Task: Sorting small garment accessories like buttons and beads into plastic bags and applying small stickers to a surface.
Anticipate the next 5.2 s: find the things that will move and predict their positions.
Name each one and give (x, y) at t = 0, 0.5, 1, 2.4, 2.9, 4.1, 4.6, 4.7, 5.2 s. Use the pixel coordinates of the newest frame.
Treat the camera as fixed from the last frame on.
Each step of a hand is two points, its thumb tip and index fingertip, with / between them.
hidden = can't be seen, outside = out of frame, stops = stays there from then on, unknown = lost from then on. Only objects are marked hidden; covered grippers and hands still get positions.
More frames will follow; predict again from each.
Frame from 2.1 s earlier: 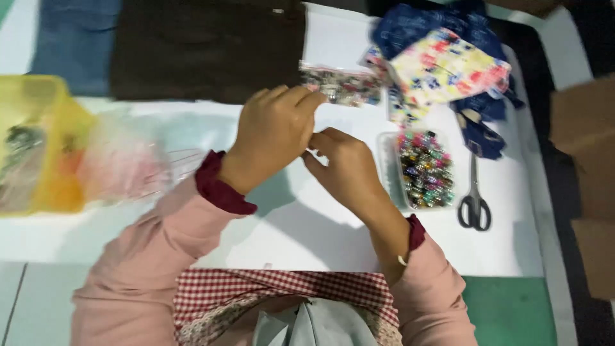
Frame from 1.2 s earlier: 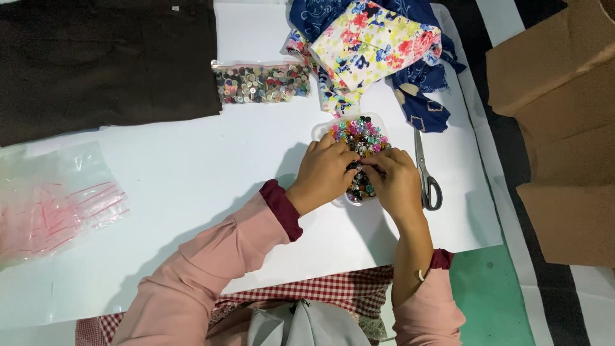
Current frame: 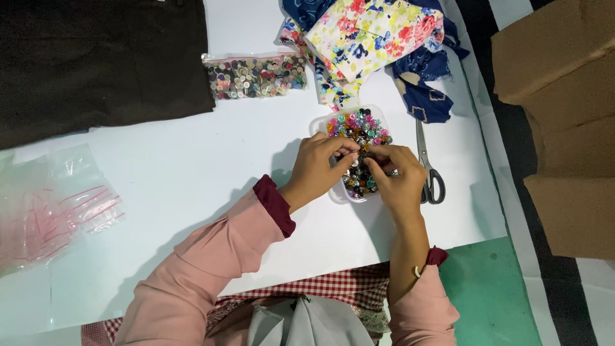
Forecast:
silver button: hidden hidden (349, 151) (237, 135) hidden (237, 137) stops
silver button: hidden hidden (354, 155) (242, 134) hidden (245, 138) stops
left hand: (353, 156)/(357, 150) (348, 156)/(354, 152) (345, 152)/(350, 146) (233, 136)/(239, 130) (248, 140)/(254, 127) (354, 165)/(355, 163) (349, 152)/(361, 149) (349, 154)/(361, 151) (353, 160)/(358, 158)
right hand: (367, 158)/(372, 148) (357, 162)/(360, 152) (357, 156)/(357, 155) (251, 133)/(243, 129) (277, 148)/(267, 135) (366, 170)/(369, 157) (373, 161)/(374, 157) (373, 162)/(376, 158) (369, 172)/(368, 163)

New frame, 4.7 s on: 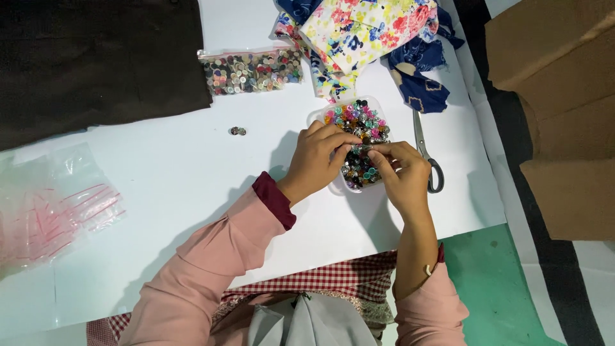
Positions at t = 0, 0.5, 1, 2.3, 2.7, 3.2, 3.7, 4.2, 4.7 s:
silver button: hidden hidden hidden hidden hidden hidden (342, 157) (239, 133) (235, 136)
silver button: hidden hidden hidden hidden hidden (369, 157) (347, 148) (253, 137) (244, 136)
left hand: (347, 145)/(359, 141) (351, 151)/(356, 148) (344, 151)/(348, 149) (347, 162)/(349, 161) (347, 162)/(349, 162) (348, 163)/(351, 162) (340, 160)/(341, 157) (235, 137)/(237, 132) (233, 139)/(231, 132)
right hand: (371, 152)/(373, 148) (367, 162)/(366, 153) (353, 172)/(349, 166) (365, 164)/(363, 155) (364, 168)/(361, 156) (366, 160)/(364, 152) (350, 150)/(349, 142) (263, 137)/(259, 134) (254, 134)/(254, 131)

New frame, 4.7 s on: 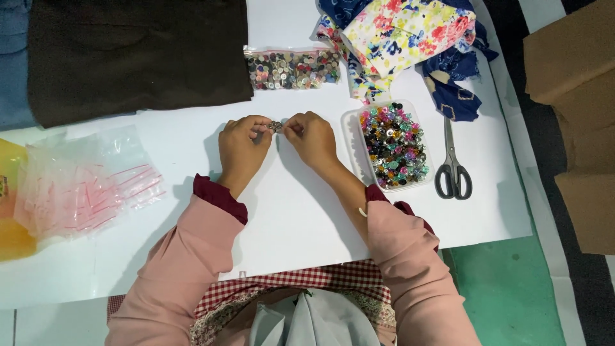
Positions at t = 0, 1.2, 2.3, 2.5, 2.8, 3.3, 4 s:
left hand: (268, 132)/(268, 125) (397, 123)/(401, 115) (413, 142)/(422, 131) (396, 131)/(403, 124) (394, 127)/(401, 120) (377, 130)/(388, 121) (270, 141)/(269, 134)
right hand: (289, 129)/(288, 127) (424, 139)/(422, 130) (418, 136)/(414, 139) (414, 124)/(413, 122) (409, 123)/(409, 112) (404, 120)/(409, 115) (288, 142)/(289, 135)

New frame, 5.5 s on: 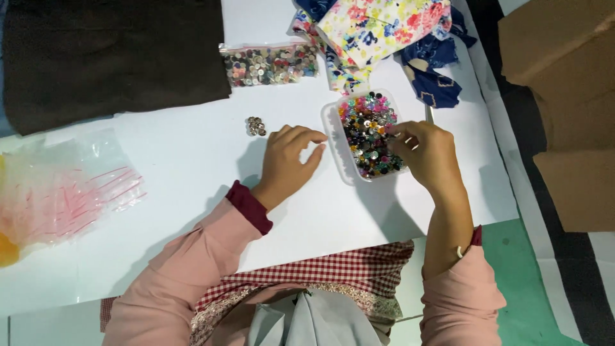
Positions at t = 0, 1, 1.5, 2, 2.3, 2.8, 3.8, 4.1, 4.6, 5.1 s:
small clear zip bag: hidden hidden hidden hidden hidden hidden hidden hidden (99, 179) (114, 171)
left hand: (321, 145)/(325, 140) (365, 141)/(373, 134) (373, 138)/(380, 127) (369, 141)/(377, 122) (350, 144)/(355, 125) (256, 151)/(251, 132) (219, 161)/(215, 142) (136, 196)/(109, 166) (132, 201)/(118, 185) (130, 200)/(122, 189)
right hand: (396, 145)/(390, 131) (398, 150)/(396, 137) (381, 138)/(381, 131) (383, 138)/(387, 137) (366, 133)/(368, 130) (282, 136)/(280, 134) (246, 145)/(251, 142) (175, 178)/(168, 172) (125, 172)/(105, 165) (130, 159)/(106, 152)

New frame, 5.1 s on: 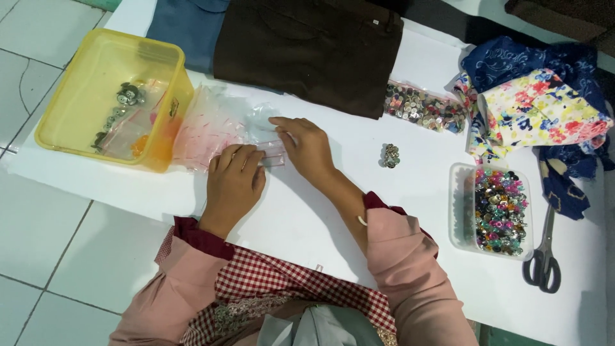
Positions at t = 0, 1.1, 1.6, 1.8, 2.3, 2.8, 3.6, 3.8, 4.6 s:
small clear zip bag: (266, 137) (390, 145) (392, 150) (392, 151) (389, 149) (383, 144) (383, 143) (382, 143) (383, 151)
left hand: (263, 166)/(263, 154) (377, 147)/(377, 146) (401, 168)/(407, 130) (395, 161)/(404, 135) (391, 159)/(399, 130) (396, 153)/(393, 125) (397, 156)/(392, 126) (396, 156)/(389, 127) (392, 160)/(398, 135)
right hand: (282, 133)/(273, 120) (402, 153)/(399, 144) (398, 154)/(392, 144) (399, 152)/(393, 143) (392, 150)/(392, 138) (407, 137)/(402, 130) (407, 136)/(403, 127) (399, 139)/(397, 127) (399, 147)/(402, 120)

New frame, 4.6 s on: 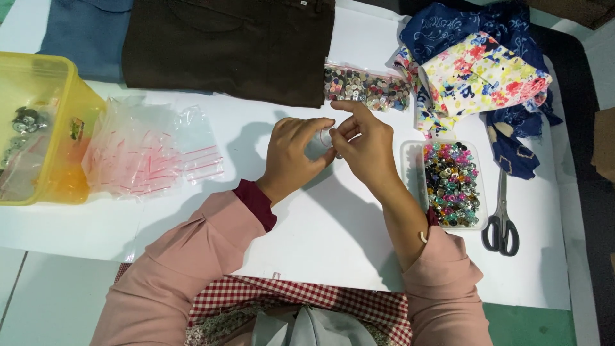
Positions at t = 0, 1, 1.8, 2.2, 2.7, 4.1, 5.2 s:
small clear zip bag: (322, 140) (317, 137) (312, 136) (313, 136) (318, 138) (317, 137) (309, 140)
left hand: (335, 148)/(332, 122) (334, 142)/(324, 117) (330, 139)/(318, 115) (330, 140)/(320, 116) (335, 146)/(327, 120) (333, 144)/(324, 117) (326, 157)/(319, 142)
right hand: (336, 134)/(333, 106) (351, 130)/(348, 117) (339, 154)/(334, 144) (338, 156)/(334, 152) (342, 130)/(335, 119) (336, 129)/(328, 119) (323, 135)/(320, 118)

